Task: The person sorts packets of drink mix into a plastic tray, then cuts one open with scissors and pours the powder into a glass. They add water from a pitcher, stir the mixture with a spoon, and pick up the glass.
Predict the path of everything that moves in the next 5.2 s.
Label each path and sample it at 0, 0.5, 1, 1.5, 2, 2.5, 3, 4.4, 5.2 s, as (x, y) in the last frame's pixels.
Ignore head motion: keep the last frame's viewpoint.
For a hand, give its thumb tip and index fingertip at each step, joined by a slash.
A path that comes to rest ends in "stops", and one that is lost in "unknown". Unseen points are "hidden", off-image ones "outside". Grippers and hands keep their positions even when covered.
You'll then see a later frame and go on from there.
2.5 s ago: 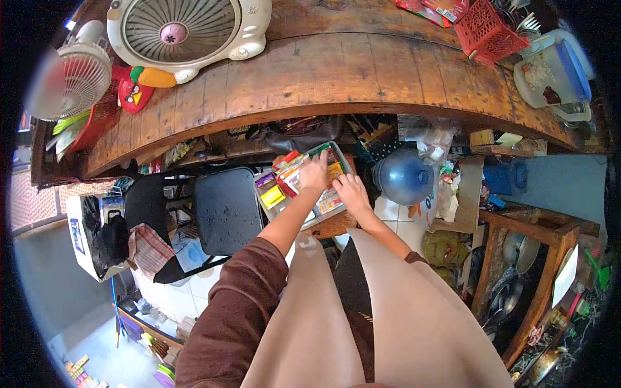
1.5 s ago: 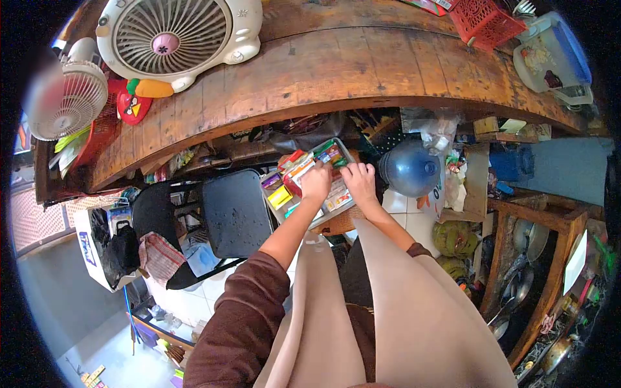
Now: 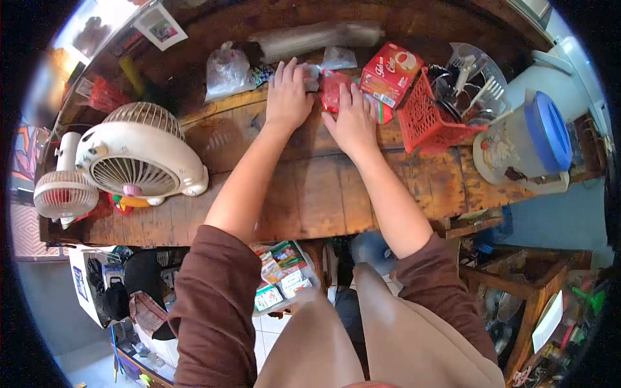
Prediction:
knotted clear bag of green sachets: (318, 72) (278, 93) (233, 278) (225, 285) (252, 292) (267, 297) (275, 294) (265, 296) (265, 296)
red packet bundle: (340, 92) (315, 112) (298, 140) (291, 286) (276, 293) (287, 286) (286, 285) (292, 282) (292, 282)
bulging clear plastic bag: (228, 74) (228, 74) (228, 74) hidden hidden hidden hidden (228, 67) (262, 282)
small dark sachet: (260, 74) (260, 74) (260, 74) hidden hidden hidden hidden (256, 76) (324, 126)
left hand: (308, 88)/(306, 61) (274, 116)/(267, 106) (226, 289)/(225, 276) (219, 292)/(221, 285) (244, 297)/(240, 291) (253, 294)/(255, 290) (263, 300)/(260, 289) (244, 64)/(202, 64) (280, 296)/(231, 255)
right hand: (328, 115)/(346, 83) (317, 128)/(318, 119) (298, 160)/(319, 134) (297, 299)/(307, 282) (285, 298)/(289, 289) (289, 288)/(294, 279) (297, 288)/(299, 282) (249, 94)/(257, 67) (319, 147)/(327, 137)

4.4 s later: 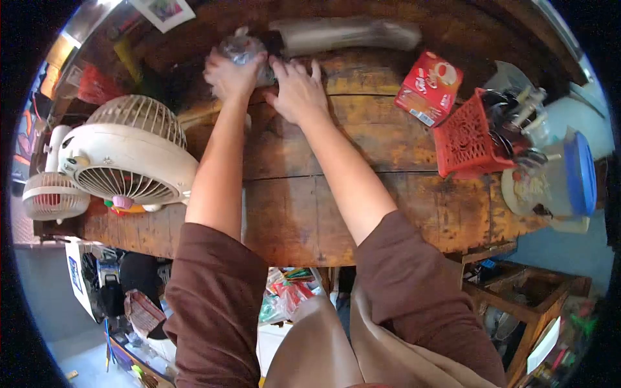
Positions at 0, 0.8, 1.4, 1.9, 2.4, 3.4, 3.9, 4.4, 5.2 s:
bulging clear plastic bag: (243, 56) (290, 317) (271, 315) (281, 304) (279, 305) (268, 304) stops
small dark sachet: (274, 70) (355, 135) (310, 293) (302, 284) hidden hidden hidden hidden hidden
sleeve of clear plastic cups: (344, 36) (344, 36) (344, 36) (344, 36) (344, 36) (344, 36) (352, 34) (388, 178) (262, 282)
red tea box: (429, 88) (429, 88) (429, 88) (429, 88) (429, 88) (429, 88) (424, 76) (413, 214) (304, 298)
left hand: (262, 55)/(212, 51) (297, 335)/(244, 299) (264, 331)/(256, 310) (272, 318)/(276, 301) (273, 314)/(281, 301) (344, 107)/(339, 75) (305, 53)/(308, 19) (314, 277)/(278, 225) (243, 314)/(231, 291)
right hand: (265, 90)/(277, 59) (348, 164)/(358, 153) (311, 300)/(311, 292) (304, 289)/(302, 286) (302, 285)/(301, 278) (384, 92)/(442, 78) (397, 88)/(436, 84) (389, 229)/(430, 206) (315, 314)/(307, 309)

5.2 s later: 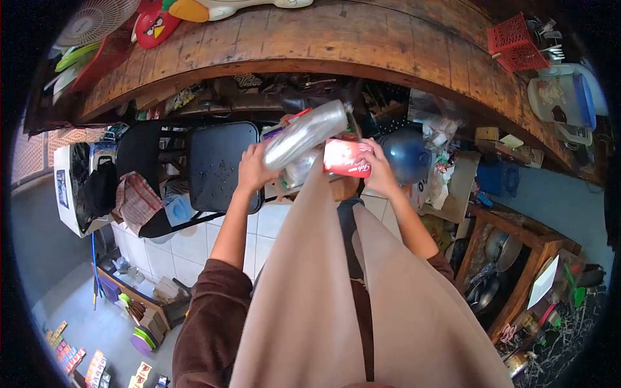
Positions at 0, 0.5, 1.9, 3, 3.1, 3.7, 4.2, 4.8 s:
plastic tray of drink packets: (309, 163) (309, 163) (309, 163) (310, 156) (311, 155) (375, 204) (442, 52) outside
bulging clear plastic bag: (300, 170) (300, 170) hidden (301, 167) (302, 167) (345, 222) (420, 33) outside
sleeve of clear plastic cups: (305, 135) (307, 134) (307, 130) (301, 133) (301, 133) (382, 151) outside outside
red tea box: (347, 158) (340, 166) (345, 159) (345, 158) (345, 159) (439, 223) (489, 56) outside
green drink mix sachet: hidden hidden (354, 131) (370, 143) (370, 143) (478, 201) (495, 117) (493, 47)
left hand: (276, 174)/(268, 142) (279, 168)/(266, 139) (332, 165)/(316, 134) (250, 158)/(266, 152) (254, 158)/(267, 150) (270, 197)/(270, 163) (356, 2)/(352, 4) outside
right hand: (363, 172)/(360, 160) (362, 179)/(355, 170) (364, 131)/(365, 127) (362, 144)/(359, 146) (361, 145)/(357, 143) (470, 201)/(459, 183) (501, 78)/(493, 70) (495, 46)/(490, 42)

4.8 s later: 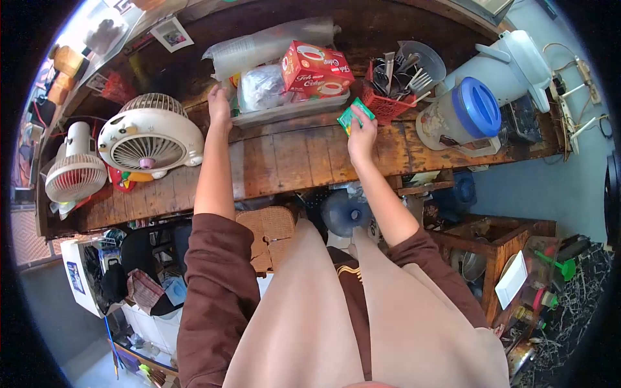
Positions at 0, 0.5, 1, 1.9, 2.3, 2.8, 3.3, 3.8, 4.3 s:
green drink mix sachet: (355, 116) (315, 222) (223, 267) (150, 317) (144, 321) (120, 291) (311, 347) (395, 325) (460, 270)
black scissors: hidden hidden hidden hidden (66, 249) (119, 299) (326, 375) (412, 337) (459, 304)
left hand: (222, 87)/(221, 85) (294, 194)/(316, 197) (218, 264)/(221, 261) (147, 319)/(148, 315) (142, 322)/(142, 319) (116, 292)/(117, 286) (311, 345)/(318, 341) (402, 324)/(403, 320) (462, 274)/(467, 263)
right hand: (355, 116)/(353, 111) (328, 225)/(327, 224) (229, 262)/(228, 258) (76, 246)/(74, 238) (66, 249)/(66, 243) (125, 298)/(127, 293) (324, 373)/(325, 368) (400, 335)/(410, 328) (449, 302)/(451, 301)

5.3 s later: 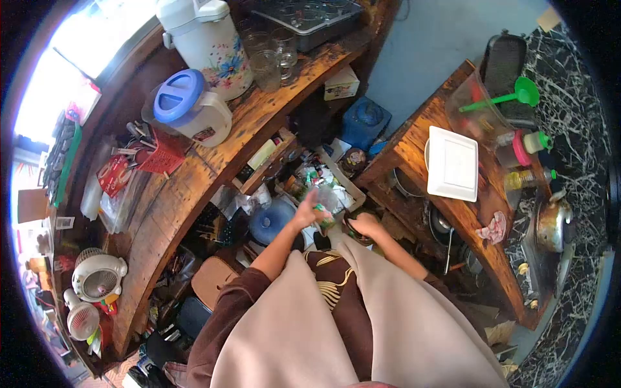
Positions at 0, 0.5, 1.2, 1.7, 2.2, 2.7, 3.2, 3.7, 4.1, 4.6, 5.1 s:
green drink mix sachet: (323, 210) (239, 219) (240, 234) (220, 249) (127, 255) (128, 227) (137, 222) (143, 224) (217, 183) (300, 183) hidden
black scissors: (350, 221) (263, 124) (258, 113) stops
clear glass mug: (268, 70) (268, 70) (279, 59) (330, 193) (148, 245) (141, 235) (141, 236) (149, 224) (241, 193) (343, 193) (306, 167)
left hand: (329, 217)/(318, 189) (244, 215)/(236, 206) (239, 234)/(237, 229) (210, 252)/(211, 243) (126, 253)/(122, 248) (132, 234)/(122, 224) (138, 231)/(135, 223) (148, 227)/(142, 222) (223, 182)/(225, 178) (298, 181)/(281, 177) (215, 99)/(220, 102)
right hand: (345, 221)/(358, 229) (263, 126)/(270, 119) (277, 75)/(289, 80) (321, 189)/(332, 179) (161, 237)/(175, 235) (151, 227)/(161, 228) (151, 225)/(160, 228) (165, 221)/(175, 222) (261, 201)/(270, 205) (352, 207)/(351, 216) (321, 179)/(322, 187)

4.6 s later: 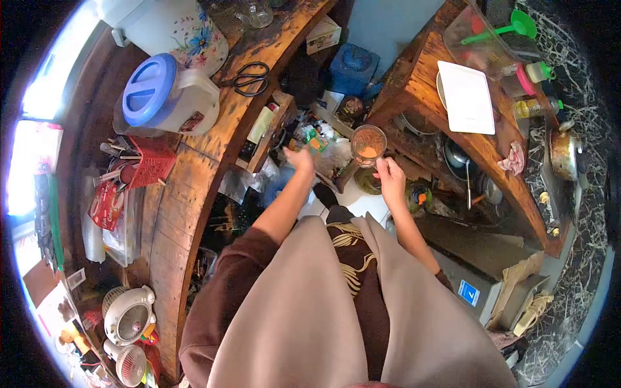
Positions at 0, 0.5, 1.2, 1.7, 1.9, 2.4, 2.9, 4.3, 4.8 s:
clear glass mug: (368, 145) (327, 123) (299, 135) (307, 131) (316, 122) (325, 123) (319, 122) (260, 138) (253, 157)
plastic pitcher with blue lid: (172, 96) (164, 100) (236, 194) (231, 176) (241, 163) (251, 142) (242, 139) (172, 111) (169, 110)
left hand: (306, 143)/(286, 143) (194, 76)/(200, 79) (184, 178)/(183, 213) (228, 106)/(193, 150) (257, 79)/(213, 124) (279, 43)/(251, 88) (270, 39)/(235, 84) (151, 136)/(166, 143) (141, 112)/(146, 111)
right hand: (378, 159)/(378, 168) (342, 136)/(343, 144) (305, 154)/(315, 154) (317, 143)/(321, 146) (328, 131)/(331, 137) (342, 122)/(344, 134) (336, 119)/(340, 134) (289, 141)/(287, 153) (279, 166)/(285, 181)

